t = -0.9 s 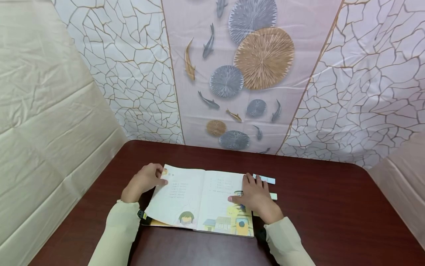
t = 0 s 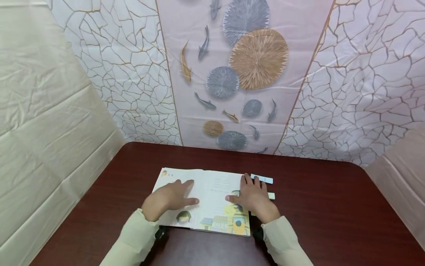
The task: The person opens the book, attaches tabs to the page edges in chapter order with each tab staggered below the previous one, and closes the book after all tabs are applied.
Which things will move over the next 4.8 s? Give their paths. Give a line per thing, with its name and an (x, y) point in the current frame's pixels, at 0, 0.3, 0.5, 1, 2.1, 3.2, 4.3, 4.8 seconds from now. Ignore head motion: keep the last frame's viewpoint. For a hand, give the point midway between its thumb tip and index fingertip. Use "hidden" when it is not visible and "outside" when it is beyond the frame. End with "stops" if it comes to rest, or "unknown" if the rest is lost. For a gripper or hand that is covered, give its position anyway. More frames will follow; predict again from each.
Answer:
left hand: (199, 192) (204, 193) (205, 192) (205, 195) (204, 195) (207, 194) (211, 174) (184, 178)
right hand: (238, 185) (240, 184) (240, 184) (240, 185) (238, 169) (244, 174) (215, 181) (224, 188)

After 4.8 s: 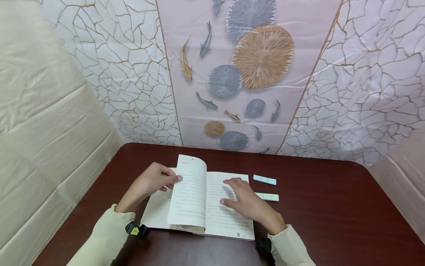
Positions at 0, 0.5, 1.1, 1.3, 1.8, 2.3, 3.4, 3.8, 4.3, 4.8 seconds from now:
left hand: (185, 180) (167, 189) (172, 182) (196, 193) (203, 201) (203, 203) (199, 175) (188, 179) (166, 182) (171, 179)
right hand: (227, 190) (238, 191) (242, 188) (242, 188) (241, 189) (241, 189) (208, 188) (207, 189) (203, 209) (197, 217)

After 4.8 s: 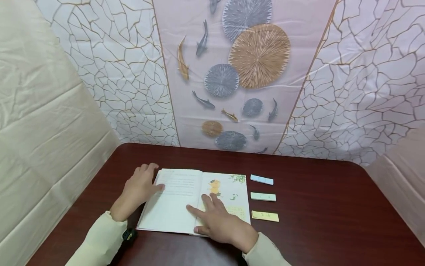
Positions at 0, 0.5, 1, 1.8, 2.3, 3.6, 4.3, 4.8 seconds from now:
left hand: (168, 179) (199, 199) (200, 201) (200, 200) (199, 199) (163, 186) (192, 192) (200, 201)
right hand: (194, 217) (195, 218) (204, 211) (237, 187) (234, 180) (192, 209) (199, 209) (200, 208)

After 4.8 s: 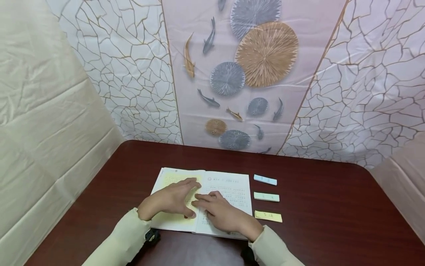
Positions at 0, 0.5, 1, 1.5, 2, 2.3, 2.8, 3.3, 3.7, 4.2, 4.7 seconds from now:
blue sticky tab pad: (266, 180) (266, 180) (266, 180) (264, 179) (261, 178) (251, 182) (220, 210) (219, 214) stops
left hand: (203, 200) (204, 200) (204, 201) (204, 200) (203, 200) (204, 200) (204, 200) (215, 204) (216, 211) stops
right hand: (203, 206) (221, 190) (262, 177) (268, 180) (265, 179) (255, 183) (228, 210) (227, 215) (227, 215) (228, 215) (224, 214)

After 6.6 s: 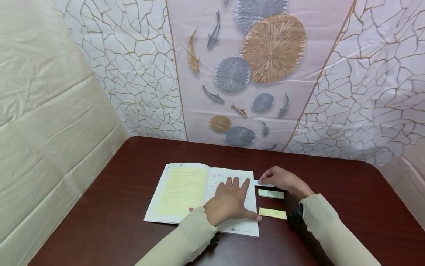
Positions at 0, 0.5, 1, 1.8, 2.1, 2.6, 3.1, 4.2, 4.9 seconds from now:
blue sticky tab pad: hidden hidden hidden hidden (229, 211) (229, 211) (225, 211) (259, 181) (266, 175)
left hand: (258, 198) (265, 194) (262, 192) (254, 191) (235, 206) (222, 208) stops
right hand: (263, 183) (262, 184) (261, 183) (263, 174) (264, 173) (251, 179) (230, 212) (264, 181) (266, 172)

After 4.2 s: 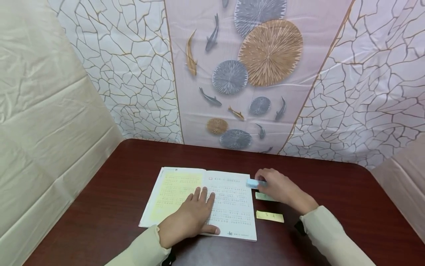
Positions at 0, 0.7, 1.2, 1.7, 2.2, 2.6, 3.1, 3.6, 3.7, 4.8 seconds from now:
blue sticky tab pad: (256, 183) (264, 178) (271, 181) stops
single blue sticky tab: (259, 186) (259, 186) (255, 182) (252, 178) (246, 173) (215, 154) (174, 159) (153, 163) (153, 163) (152, 176)
left hand: (221, 211) (221, 211) (220, 211) (221, 211) (221, 209) (222, 179) (191, 184) (164, 191) (163, 191) (204, 195)
right hand: (261, 184) (262, 174) (248, 183) (243, 183) (246, 152) (243, 151) (214, 177) (200, 212) (199, 212) (207, 209)

